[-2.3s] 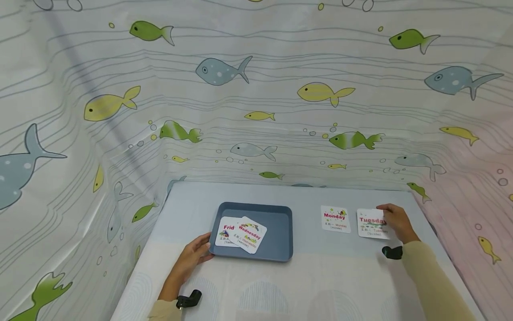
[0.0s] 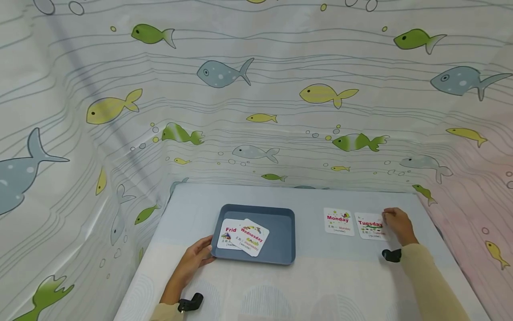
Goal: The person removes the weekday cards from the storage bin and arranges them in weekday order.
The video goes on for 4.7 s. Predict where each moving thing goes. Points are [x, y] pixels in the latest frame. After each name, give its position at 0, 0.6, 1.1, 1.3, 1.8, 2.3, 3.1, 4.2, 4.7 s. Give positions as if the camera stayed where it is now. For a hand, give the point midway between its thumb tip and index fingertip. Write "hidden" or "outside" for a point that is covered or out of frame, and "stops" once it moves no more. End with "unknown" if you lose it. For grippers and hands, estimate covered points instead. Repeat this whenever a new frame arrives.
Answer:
right hand: [385, 215] [388, 211] [379, 214] [367, 214] [334, 219] [307, 224] [280, 229] [264, 229] [261, 231]

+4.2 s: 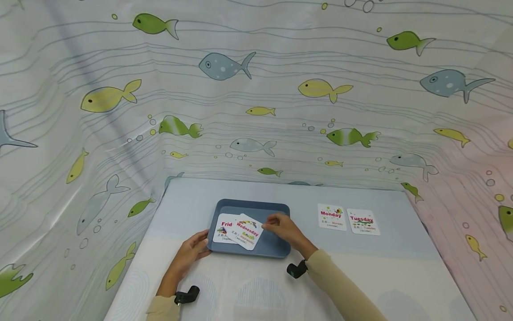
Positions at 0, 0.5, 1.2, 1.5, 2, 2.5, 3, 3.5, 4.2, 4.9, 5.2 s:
Wednesday card: [247, 232] [247, 232] [246, 231] [246, 232] [246, 232] [247, 229] [250, 228] [251, 225] [263, 226] [303, 228] [320, 231]
right hand: [260, 224] [258, 225] [251, 228] [251, 230] [251, 233] [251, 230] [255, 221] [257, 216] [270, 213] [311, 215] [329, 219]

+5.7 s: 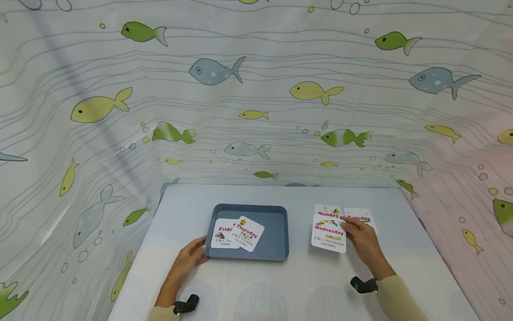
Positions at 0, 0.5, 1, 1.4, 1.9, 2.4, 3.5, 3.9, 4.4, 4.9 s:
Wednesday card: [329, 233] [346, 232] [371, 232] [380, 230] [389, 232] [394, 229] [398, 224] stops
right hand: [338, 220] [356, 219] [381, 221] [391, 220] [399, 221] [407, 219] [412, 214] [411, 209] stops

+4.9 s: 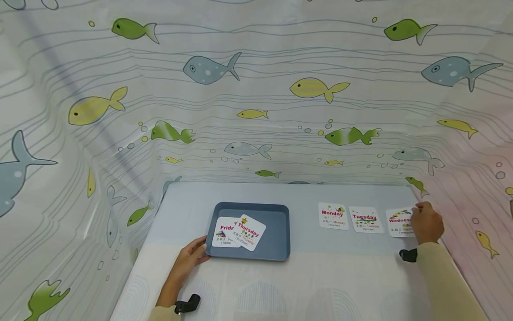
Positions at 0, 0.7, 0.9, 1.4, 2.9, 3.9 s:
right hand: [417, 209] [413, 208] [415, 210] [416, 214] [354, 212] [276, 228]

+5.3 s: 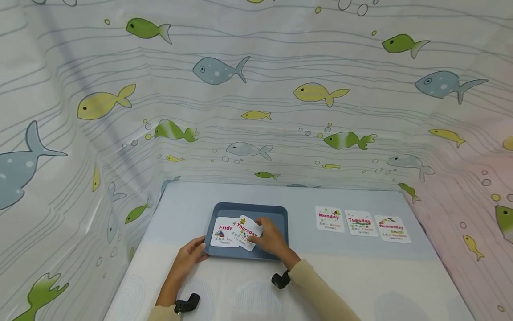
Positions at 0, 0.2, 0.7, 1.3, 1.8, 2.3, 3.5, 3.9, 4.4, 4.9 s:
Thursday card: [247, 233] [247, 233] [246, 233] [246, 233] [246, 233] [246, 232] [252, 235] [263, 233] [282, 236] [303, 243]
right hand: [246, 232] [246, 233] [246, 234] [248, 236] [250, 238] [251, 235] [259, 221] [270, 218] [291, 221] [314, 232]

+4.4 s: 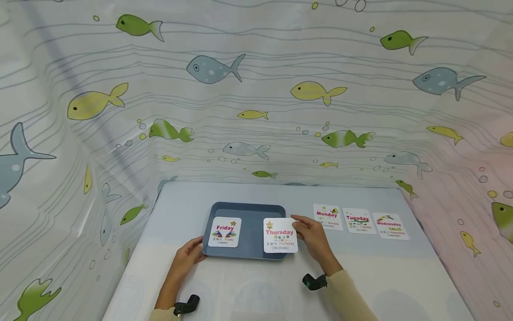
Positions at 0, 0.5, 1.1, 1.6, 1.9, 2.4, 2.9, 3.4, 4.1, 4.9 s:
Thursday card: [281, 235] [302, 242] [318, 250] [328, 255] [333, 258] stops
right hand: [289, 221] [313, 231] [330, 238] [338, 243] [342, 245] stops

